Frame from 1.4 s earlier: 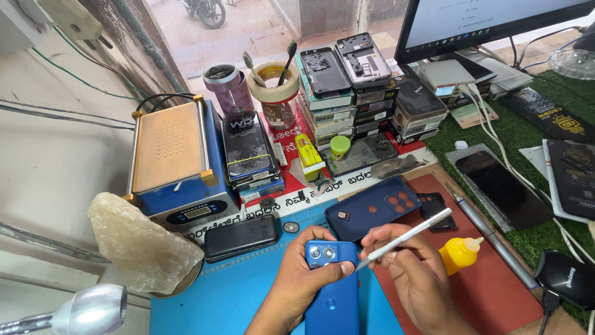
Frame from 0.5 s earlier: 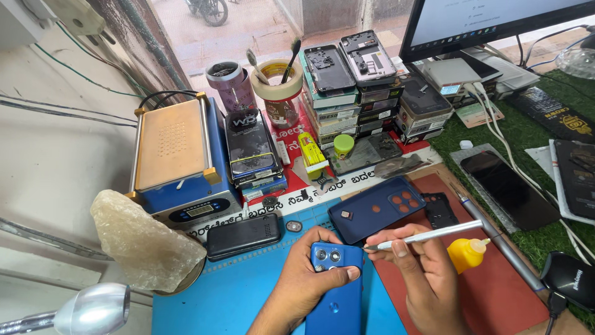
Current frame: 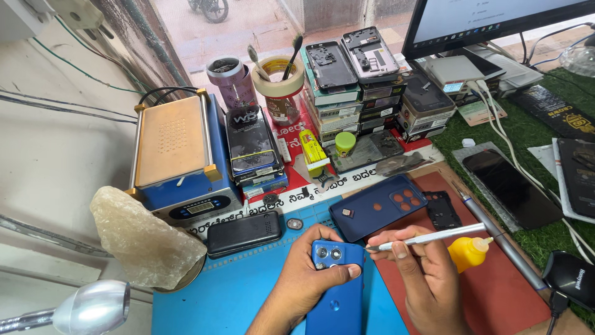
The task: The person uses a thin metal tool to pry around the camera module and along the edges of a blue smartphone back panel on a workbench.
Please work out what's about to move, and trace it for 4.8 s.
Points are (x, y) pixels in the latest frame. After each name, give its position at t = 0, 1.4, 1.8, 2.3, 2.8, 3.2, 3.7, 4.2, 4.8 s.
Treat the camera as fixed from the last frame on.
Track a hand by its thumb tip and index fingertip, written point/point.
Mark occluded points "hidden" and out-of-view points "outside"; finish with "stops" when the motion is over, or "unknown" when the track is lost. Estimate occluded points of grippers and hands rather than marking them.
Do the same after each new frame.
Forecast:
blue smartphone: (335, 301) (336, 303) (339, 278) (335, 288) (339, 286) (340, 284) (339, 283) (335, 278) (334, 276)
silver craft knife: (428, 238) (427, 231) (445, 250) (497, 283) (475, 290) (440, 301) (434, 298) (390, 291) (417, 298)
left hand: (357, 272)/(340, 249) (360, 276)/(344, 252) (358, 281)/(339, 259) (363, 294)/(346, 272) (366, 291)/(360, 267) (366, 287)/(361, 261) (365, 286)/(361, 262) (360, 281)/(355, 258) (358, 282)/(354, 258)
right hand: (398, 247)/(393, 236) (406, 241)/(396, 234) (418, 259)/(418, 242) (473, 296)/(471, 272) (434, 286)/(427, 263) (411, 294)/(420, 276) (407, 293)/(416, 275) (391, 313)/(400, 296) (402, 294)/(414, 281)

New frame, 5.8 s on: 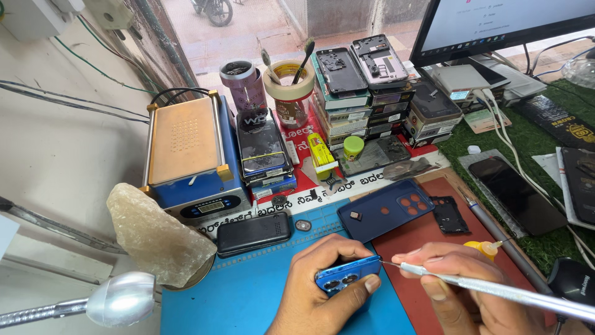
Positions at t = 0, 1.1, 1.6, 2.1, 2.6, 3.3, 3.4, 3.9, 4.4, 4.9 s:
blue smartphone: (348, 278) (348, 281) (353, 280) (358, 294) (352, 300) (354, 303) (354, 301) stops
silver craft knife: (488, 288) (481, 285) (524, 301) (423, 246) (443, 296) (425, 317) (433, 307) (430, 309) (382, 312) (379, 312)
left hand: (374, 284)/(368, 261) (373, 286)/(366, 266) (379, 307)/(365, 250) (359, 317)/(336, 297) (356, 316)/(345, 305) (357, 318)/(345, 309) (356, 318)/(346, 309) (355, 320)/(345, 309) stops
right hand: (432, 277)/(435, 260) (429, 284)/(430, 269) (477, 308)/(476, 286) (407, 258)/(398, 244) (409, 292)/(409, 279) (389, 301)/(395, 291) (394, 299)/(400, 289) (395, 303)/(398, 291) (384, 323)/(392, 314) (377, 322)/(385, 316)

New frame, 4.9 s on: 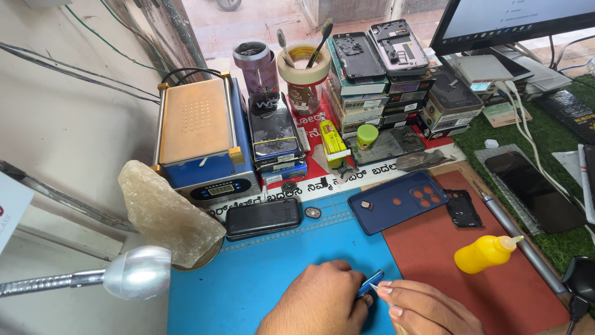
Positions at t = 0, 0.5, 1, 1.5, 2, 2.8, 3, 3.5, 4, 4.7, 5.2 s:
silver craft knife: (390, 302) (388, 308) (419, 319) (414, 272) (446, 299) (396, 315) (396, 316) (412, 312) (445, 312) (434, 267) (437, 252)
right hand: (387, 312)/(398, 306) (393, 312)/(391, 298) (403, 310)/(396, 296) (400, 293)/(387, 283) (414, 298)/(405, 285) (399, 315)/(403, 307) (395, 314)/(402, 308) (406, 309)/(413, 303) (415, 298)/(417, 286) (409, 285)/(396, 278) (407, 273)/(395, 271)

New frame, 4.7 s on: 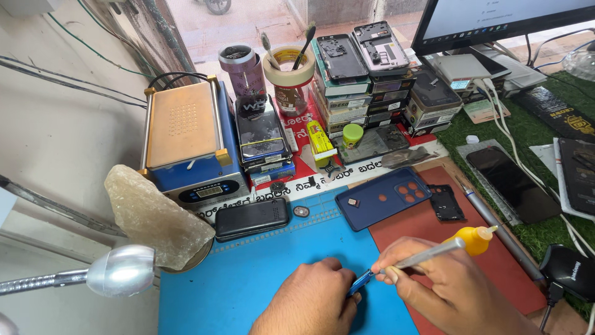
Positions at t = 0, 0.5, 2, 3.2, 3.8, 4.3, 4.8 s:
silver craft knife: (416, 259) (419, 245) (415, 264) (424, 277) (406, 250) (435, 278) (456, 295)
right hand: (393, 278)/(381, 271) (391, 266)/(380, 265) (389, 280)/(381, 273) (391, 284)/(380, 270) (379, 267)/(375, 265) (398, 279)/(385, 269) (423, 285)/(400, 271)

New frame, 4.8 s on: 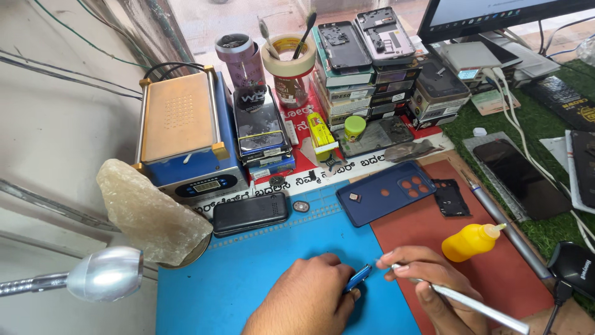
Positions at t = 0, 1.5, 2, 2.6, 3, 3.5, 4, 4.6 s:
blue smartphone: (354, 281) (335, 309) (340, 311) (339, 310) (338, 309) (338, 308) (331, 306) (326, 303)
silver craft knife: (457, 297) (455, 276) (460, 284) (463, 284) (463, 285) (462, 288) (440, 314) (440, 301)
left hand: (355, 302)/(342, 294) (369, 309)/(354, 288) (369, 316)/(359, 295) (369, 311)/(358, 289) (369, 308)/(358, 287) (370, 308)/(356, 286) (367, 297)/(357, 273) (364, 292)/(355, 269)
right hand: (424, 285)/(400, 271) (431, 283)/(413, 276) (437, 289)/(420, 285) (436, 290)/(422, 286) (436, 290)/(422, 289) (430, 295)/(421, 290) (402, 297)/(405, 292) (402, 293)/(399, 286)

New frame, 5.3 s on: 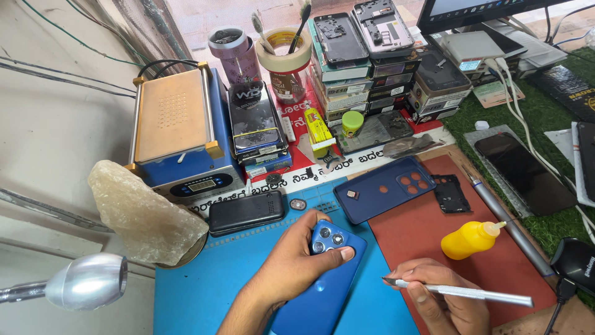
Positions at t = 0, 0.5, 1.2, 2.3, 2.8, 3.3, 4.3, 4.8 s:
blue smartphone: (319, 287) (322, 275) (318, 272) (332, 293) (322, 287) (337, 294) stops
silver craft knife: (456, 291) (447, 288) (439, 286) (389, 244) (450, 269) (511, 271) (555, 306) (556, 306)
yellow squeeze bottle: (470, 240) (470, 240) (470, 240) (470, 240) (470, 240) (473, 241) (482, 316) (482, 316)
left hand: (352, 254)/(336, 239) (331, 228)/(308, 218) (322, 224)/(297, 215) (355, 286)/(341, 247) (347, 270)/(330, 238) (358, 283)/(362, 243) (357, 291)/(363, 251) (357, 292)/(362, 252)
right hand: (416, 287)/(406, 277) (409, 284)/(402, 275) (403, 283)/(396, 276) (354, 243)/(367, 236) (440, 255)/(422, 259) (463, 254)/(493, 239) (485, 310)/(478, 293) (492, 309)/(478, 297)

